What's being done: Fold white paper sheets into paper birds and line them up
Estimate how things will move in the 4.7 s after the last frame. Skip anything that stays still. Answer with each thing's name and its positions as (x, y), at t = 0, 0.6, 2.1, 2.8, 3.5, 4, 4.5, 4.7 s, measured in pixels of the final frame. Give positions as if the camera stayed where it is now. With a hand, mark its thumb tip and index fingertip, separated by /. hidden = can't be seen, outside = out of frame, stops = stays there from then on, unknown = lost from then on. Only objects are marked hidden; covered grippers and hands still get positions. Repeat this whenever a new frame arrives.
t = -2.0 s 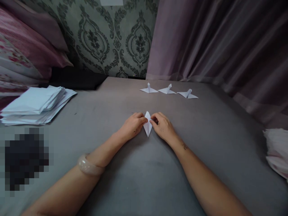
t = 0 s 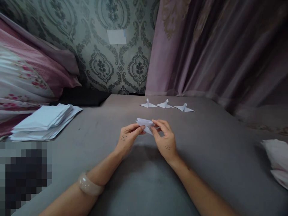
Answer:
white folded paper bird: (146, 125) (144, 123) (144, 129) (148, 131) (148, 132) (147, 132) stops
left hand: (145, 128)/(145, 125) (144, 127)/(146, 125) (147, 131)/(146, 129) (142, 125)/(146, 127) (148, 130)/(146, 131) stops
right hand: (153, 127)/(151, 121) (149, 130)/(149, 128) (148, 129)/(147, 128) (152, 129)/(148, 130) (147, 132)/(148, 130) stops

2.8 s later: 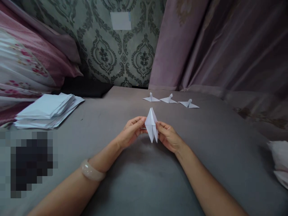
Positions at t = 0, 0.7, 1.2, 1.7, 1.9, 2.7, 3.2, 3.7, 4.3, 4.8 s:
white folded paper bird: (151, 125) (151, 126) (150, 126) (149, 126) (148, 126) (151, 129) (154, 132) (152, 128) stops
left hand: (146, 118)/(150, 121) (151, 124)/(149, 125) (150, 124)/(150, 124) (151, 126)/(149, 125) (151, 126)/(150, 125) (151, 127)/(152, 129) (155, 133)/(157, 133) (153, 128)/(154, 129) (151, 128)/(149, 128) (152, 126)/(148, 124)
right hand: (156, 123)/(151, 124) (150, 126)/(151, 124) (151, 124)/(150, 123) (151, 125)/(150, 124) (150, 126)/(150, 125) (155, 132)/(152, 126) (158, 130)/(156, 125) (156, 127)/(159, 121) (156, 127)/(159, 122) (153, 128)/(155, 124)

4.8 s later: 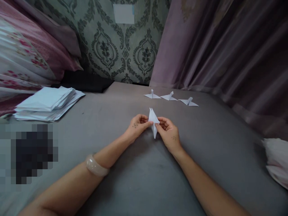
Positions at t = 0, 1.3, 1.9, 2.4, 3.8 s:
left hand: (154, 122)/(149, 120) (146, 126)/(147, 123) (148, 126)/(145, 130) (147, 127)/(145, 128) (146, 130)/(147, 126)
right hand: (155, 124)/(157, 119) (154, 130)/(151, 130) (154, 126)/(153, 129) (153, 128)/(154, 129) (153, 129)/(154, 122)

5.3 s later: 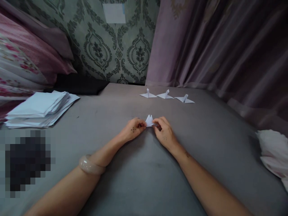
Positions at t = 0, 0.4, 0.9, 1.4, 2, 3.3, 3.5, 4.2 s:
white folded paper bird: (149, 122) (149, 127) stops
left hand: (143, 127)/(146, 128) (146, 128)/(145, 125) (148, 126)/(150, 126) (148, 126)/(148, 126) (153, 126)/(151, 128) (153, 123)/(153, 122) stops
right hand: (156, 127)/(152, 124) (153, 128)/(153, 122) (153, 128)/(151, 126) (153, 127)/(152, 128) (158, 126)/(156, 124) (153, 120)/(153, 124) stops

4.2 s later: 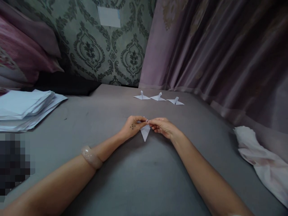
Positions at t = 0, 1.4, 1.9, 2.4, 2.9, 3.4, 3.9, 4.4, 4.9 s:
white folded paper bird: (145, 129) (146, 129) (144, 126) (142, 123) (144, 125) (144, 127) stops
left hand: (149, 122)/(149, 123) (150, 123)/(149, 124) (143, 118)/(141, 120) (135, 119)/(138, 121) (141, 126)/(140, 123) (144, 124)/(144, 124) (144, 124)/(142, 126) (145, 124)/(145, 126) (145, 124)/(145, 126)

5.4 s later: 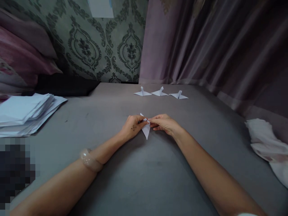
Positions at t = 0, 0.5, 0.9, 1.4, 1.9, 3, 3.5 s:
white folded paper bird: (146, 127) (147, 127) (146, 126) (143, 122) (143, 122) (127, 91) (126, 91)
left hand: (148, 122)/(149, 122) (149, 122)/(150, 123) (148, 120)/(148, 121) (143, 124)/(138, 118) (138, 121)/(137, 123) (127, 93)/(123, 92) (126, 93)/(123, 92)
right hand: (148, 120)/(149, 122) (151, 120)/(152, 125) (151, 121)/(149, 122) (154, 115)/(152, 111) (154, 116)/(152, 113) stops

